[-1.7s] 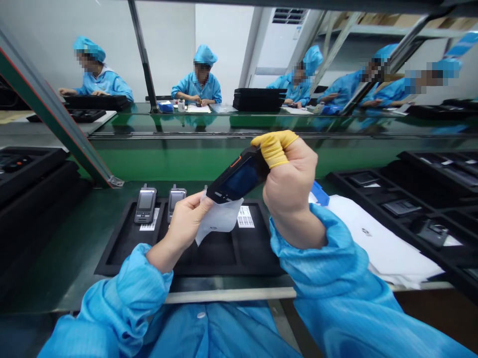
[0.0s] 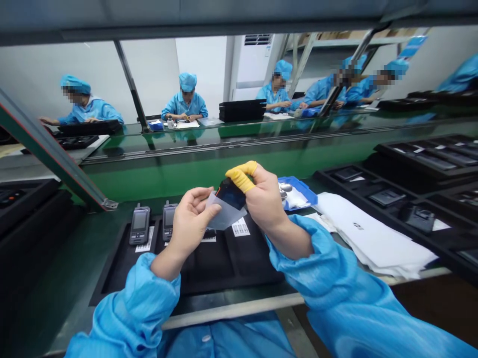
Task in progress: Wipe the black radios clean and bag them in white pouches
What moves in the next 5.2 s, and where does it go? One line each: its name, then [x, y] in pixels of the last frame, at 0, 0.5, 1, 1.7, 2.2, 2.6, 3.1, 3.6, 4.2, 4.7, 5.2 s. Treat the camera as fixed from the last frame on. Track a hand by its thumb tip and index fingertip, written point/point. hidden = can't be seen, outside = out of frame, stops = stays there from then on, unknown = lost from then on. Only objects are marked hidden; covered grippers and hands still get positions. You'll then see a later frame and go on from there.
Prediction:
black handheld radio: [229, 198] [223, 202] [273, 195] hidden hidden hidden hidden hidden hidden hidden hidden
black handheld radio: hidden hidden hidden [206, 213] [206, 213] [206, 213] [206, 213] [205, 215] [205, 216] [221, 179] [216, 190]
white pouch: [223, 214] [219, 208] [255, 204] [250, 231] [244, 231] [245, 236] stops
white pouch: hidden hidden hidden hidden [343, 216] [347, 216] [244, 230] [211, 223] [191, 241] [191, 241] [199, 244]
left hand: [222, 203]/[211, 192] [213, 182]/[216, 184] [267, 170]/[261, 175] [239, 199]/[233, 187] [252, 242]/[248, 234] [256, 240]/[250, 234] [245, 206]/[242, 206] [195, 213]/[199, 213] [187, 223]/[182, 219] [194, 223]/[188, 219] [202, 222]/[196, 222]
right hand: [227, 171]/[228, 177] [222, 182]/[221, 172] [239, 225]/[237, 208] [242, 214]/[245, 216] [341, 197]/[344, 196] [358, 199]/[361, 201] [246, 222]/[251, 220] [216, 221]/[220, 224] [198, 195]/[202, 198] [229, 154]/[223, 154] [229, 158]/[222, 160]

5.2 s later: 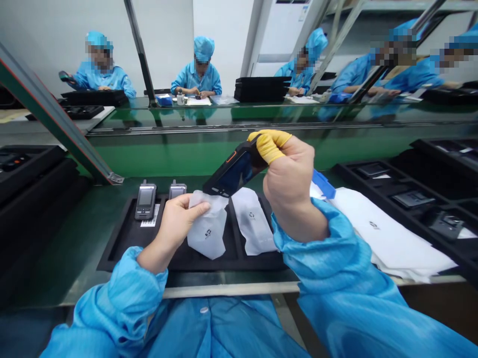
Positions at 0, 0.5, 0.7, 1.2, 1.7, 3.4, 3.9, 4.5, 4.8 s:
black handheld radio: [235, 170] [234, 170] [234, 173] [227, 186] hidden hidden hidden hidden hidden
white pouch: [208, 226] [212, 227] [211, 227] [212, 215] [230, 191] [214, 227] stops
white pouch: hidden hidden hidden hidden hidden hidden [225, 205] [165, 242] [169, 246]
left hand: [213, 204]/[206, 203] [217, 205]/[211, 208] [215, 204]/[210, 207] [220, 194]/[220, 191] [223, 169]/[231, 172] [233, 178]/[230, 176] [226, 186]/[228, 190] [154, 205]/[156, 207] [154, 206]/[159, 209]
right hand: [256, 132]/[245, 136] [254, 127]/[245, 135] [251, 131]/[246, 139] [226, 163]/[223, 165] [238, 176]/[235, 163] unknown

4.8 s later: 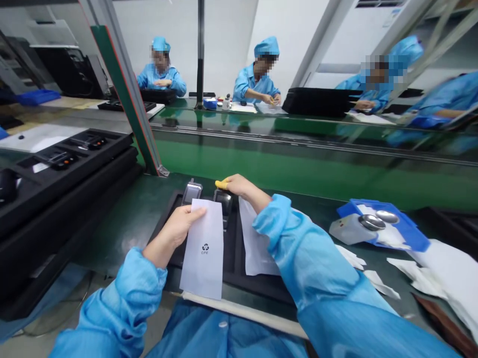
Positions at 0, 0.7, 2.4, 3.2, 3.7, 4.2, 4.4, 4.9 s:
black handheld radio: [223, 202] [265, 172] hidden hidden hidden hidden hidden hidden
white pouch: [204, 249] [205, 238] hidden [219, 225] stops
white pouch: hidden hidden hidden hidden outside outside [433, 219] [204, 220]
left hand: [212, 209]/[209, 212] [223, 212]/[214, 212] [238, 186]/[258, 195] [231, 224]/[220, 206] unknown
right hand: [215, 184]/[219, 189] [285, 129]/[280, 135] unknown

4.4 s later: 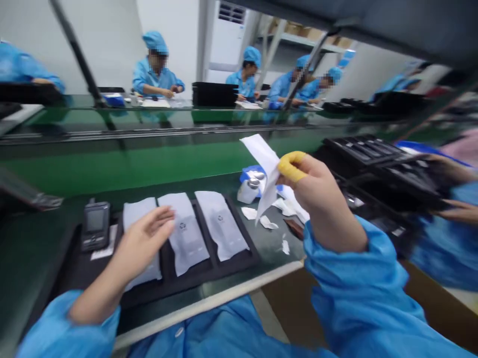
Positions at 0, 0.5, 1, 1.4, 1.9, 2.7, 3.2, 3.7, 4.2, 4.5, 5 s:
black handheld radio: [96, 225] [96, 223] [97, 221] [87, 211] outside [19, 226] [22, 212] [34, 229] hidden hidden hidden
white pouch: [265, 174] [94, 253] [61, 290] [54, 290] [65, 276] [70, 275] [65, 263] [60, 257] [82, 247] [89, 249] [94, 243]
black foam tray: [161, 251] [161, 251] [161, 251] [161, 251] [161, 251] [161, 251] [161, 251] [161, 251] [161, 251] [161, 251] [168, 243]
left hand: [178, 220]/[172, 208] [64, 235]/[94, 227] [26, 255]/[46, 257] [41, 262]/[40, 262] [46, 261]/[47, 260] [45, 257]/[62, 248] [10, 262]/[59, 241] outside/[41, 256] [51, 199]/[70, 216] [80, 205]/[76, 201] [134, 294]/[138, 285]
right hand: [272, 166]/[274, 169] [85, 225]/[95, 209] [90, 202]/[99, 203] [82, 191]/[84, 192] outside/[11, 138] outside/[2, 190] [10, 169]/[21, 173] [3, 206]/[18, 203] [130, 195]/[122, 184] [180, 203]/[174, 196] [240, 202]/[236, 197]

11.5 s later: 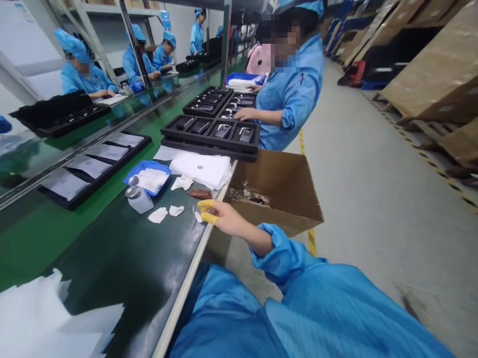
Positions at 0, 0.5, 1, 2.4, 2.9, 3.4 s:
bundle of white pouches: hidden [169, 256] [184, 248] [113, 321] [163, 251] [216, 198]
right hand: [199, 217]/[195, 208] [199, 205]/[193, 218] [183, 210]/[178, 233] [130, 248]/[132, 230] [171, 214]/[160, 229] [213, 191]/[206, 182]

